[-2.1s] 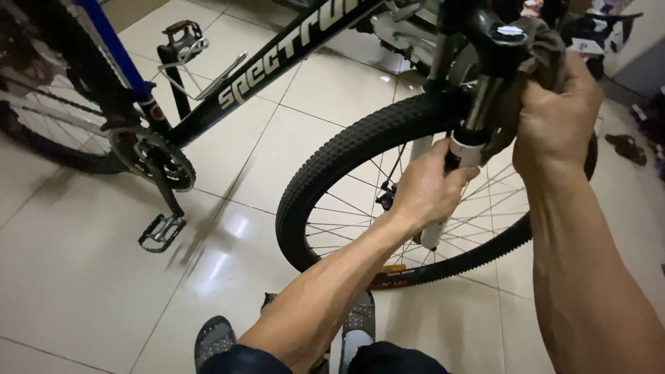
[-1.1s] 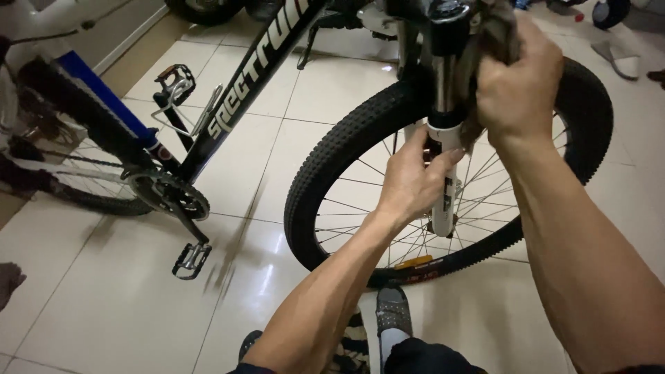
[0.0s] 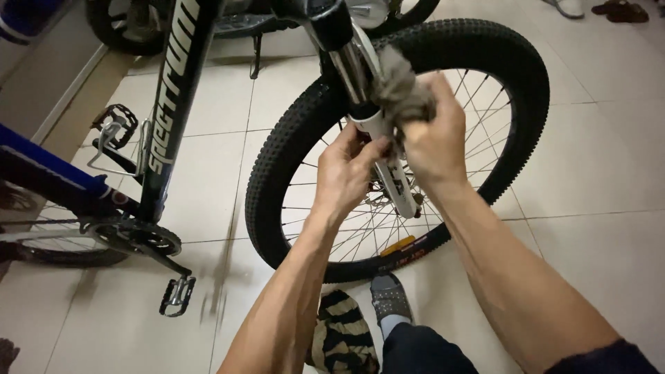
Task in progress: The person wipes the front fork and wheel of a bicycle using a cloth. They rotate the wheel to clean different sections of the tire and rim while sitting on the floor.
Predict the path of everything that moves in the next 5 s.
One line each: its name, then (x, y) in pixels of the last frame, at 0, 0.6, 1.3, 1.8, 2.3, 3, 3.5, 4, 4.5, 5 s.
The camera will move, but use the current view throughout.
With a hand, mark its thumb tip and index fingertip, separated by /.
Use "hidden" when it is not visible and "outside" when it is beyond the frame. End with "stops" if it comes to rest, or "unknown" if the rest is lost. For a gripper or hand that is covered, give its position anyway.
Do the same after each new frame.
grey-brown cleaning cloth: (401, 91) (391, 112) (393, 160) (402, 186) (404, 198) (408, 201) (394, 202) (413, 216) (417, 227) (414, 226)
bicycle front wheel with black knobby tire: (395, 166) (389, 185) (383, 190) (388, 178) (390, 178) (391, 179) (391, 178) (397, 185) stops
left hand: (386, 143)/(382, 126) (379, 144)/(384, 130) (377, 145)/(378, 125) (372, 141)/(374, 119) (367, 140)/(367, 116) (364, 141)/(364, 119) (364, 140)/(362, 116) (365, 144)/(368, 119) stops
right hand: (400, 118)/(393, 92) (401, 139)/(393, 103) (392, 173)/(394, 139) (405, 196)/(403, 174) (411, 200)/(401, 188) (410, 213)/(397, 195) (404, 208)/(399, 194) (414, 219)/(409, 205) (430, 224)/(427, 218) (428, 220)/(426, 212)

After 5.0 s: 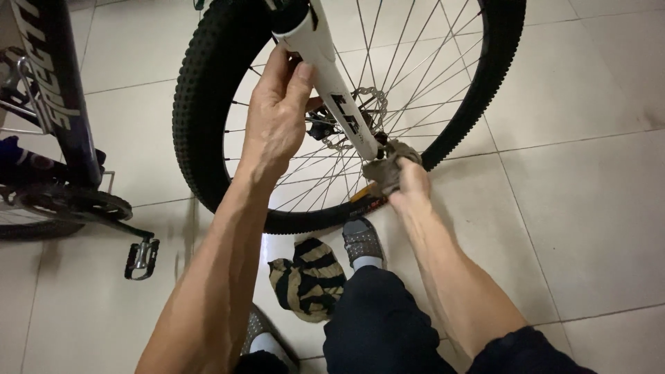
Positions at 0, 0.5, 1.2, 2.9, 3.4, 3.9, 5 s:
grey-brown cleaning cloth: (389, 167) (383, 159) (433, 200) hidden hidden (315, 109) outside
bicycle front wheel with black knobby tire: (350, 123) (349, 123) (350, 106) hidden hidden hidden (259, 158)
left hand: (306, 70)/(308, 36) (307, 69)/(303, 32) (323, 100)/(296, 72) unknown
right hand: (402, 159)/(401, 151) (388, 151)/(386, 137) (441, 178)/(446, 179) unknown

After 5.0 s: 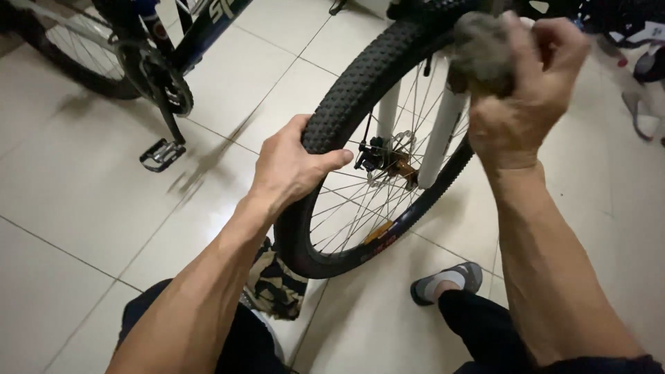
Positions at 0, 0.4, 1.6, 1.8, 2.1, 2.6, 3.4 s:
grey-brown cleaning cloth: (482, 54) (445, 81) (551, 19) outside outside outside outside
bicycle front wheel with black knobby tire: (390, 158) (377, 157) (368, 166) stops
left hand: (345, 160)/(322, 128) (338, 163)/(321, 135) (341, 169)/(322, 152) (339, 170)/(322, 151) (338, 173)/(320, 153) (334, 176)/(319, 154) (340, 177)/(323, 144)
right hand: (469, 47)/(502, 9) (453, 61)/(466, 45) (590, 24)/outside outside outside outside outside

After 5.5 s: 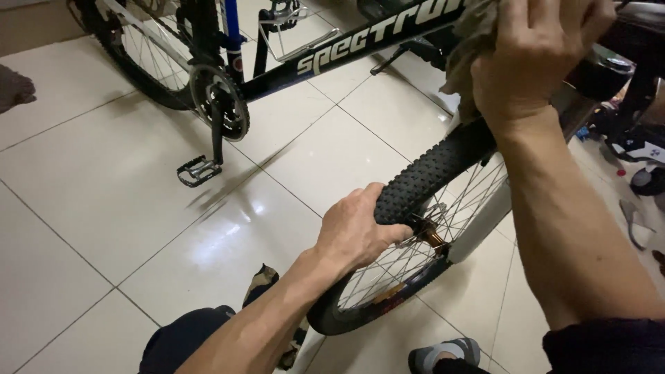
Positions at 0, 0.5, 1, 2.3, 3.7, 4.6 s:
grey-brown cleaning cloth: (470, 52) (469, 54) (468, 55) (490, 226) (432, 286) (396, 307)
bicycle front wheel with black knobby tire: (426, 231) (428, 226) (448, 227) (445, 223) (450, 237) (455, 240)
left hand: (404, 232)/(386, 206) (404, 234)/(385, 196) (409, 232)/(391, 199) (414, 229)/(390, 193) (407, 237)/(377, 183) (397, 248)/(385, 212)

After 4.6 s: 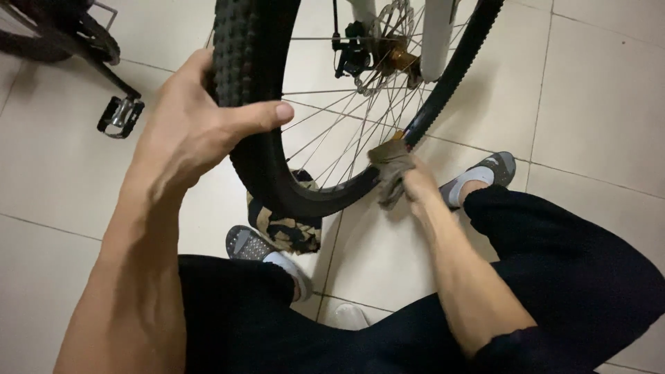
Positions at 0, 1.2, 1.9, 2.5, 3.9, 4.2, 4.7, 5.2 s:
grey-brown cleaning cloth: (391, 169) (360, 172) (489, 66) outside outside outside outside outside
bicycle front wheel with black knobby tire: (382, 57) (409, 22) (404, 27) (405, 17) (406, 12) (400, 21) (402, 24) (394, 26)
left hand: (287, 117)/(260, 65) (292, 125)/(261, 68) (307, 141)/(261, 101) (299, 130)/(254, 112) (282, 148)/(242, 124) (283, 67)/(191, 0) (272, 94)/(230, 59) (267, 127)/(234, 96)
right hand: (399, 162)/(390, 161) (364, 161)/(360, 158) (475, 94)/(499, 58) outside outside outside outside outside

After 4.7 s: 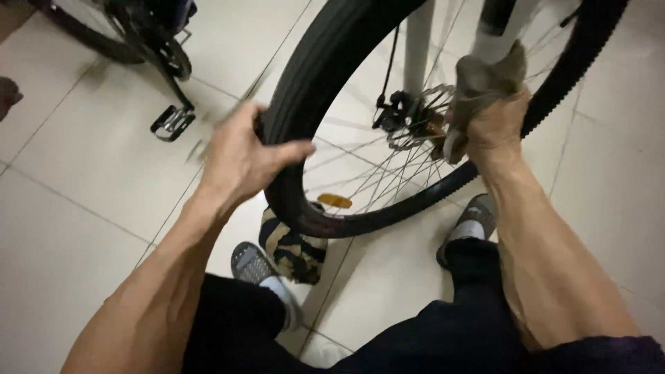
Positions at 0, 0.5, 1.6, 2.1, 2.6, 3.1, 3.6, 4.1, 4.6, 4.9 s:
grey-brown cleaning cloth: (483, 88) (481, 83) (482, 84) (468, 111) (463, 120) (479, 197) (411, 224) (434, 181) (424, 177) (424, 177)
bicycle front wheel with black knobby tire: (424, 119) (417, 118) (420, 123) (413, 132) (409, 131) (416, 136) (418, 138) (420, 134) stops
left hand: (309, 150)/(282, 117) (297, 173)/(276, 143) (290, 190)/(266, 145) (306, 171)/(276, 124) (289, 172)/(276, 146) (292, 172)/(280, 139) (296, 174)/(284, 141) (296, 179)/(287, 141) stops
right hand: (468, 64)/(472, 53) (463, 64)/(462, 62) (458, 77)/(463, 81) (461, 79)/(460, 92) (469, 90)/(466, 97) (478, 208)/(497, 192) (414, 228)/(415, 223) (429, 187)/(452, 171) (427, 184)/(437, 169) (425, 188)/(442, 167)

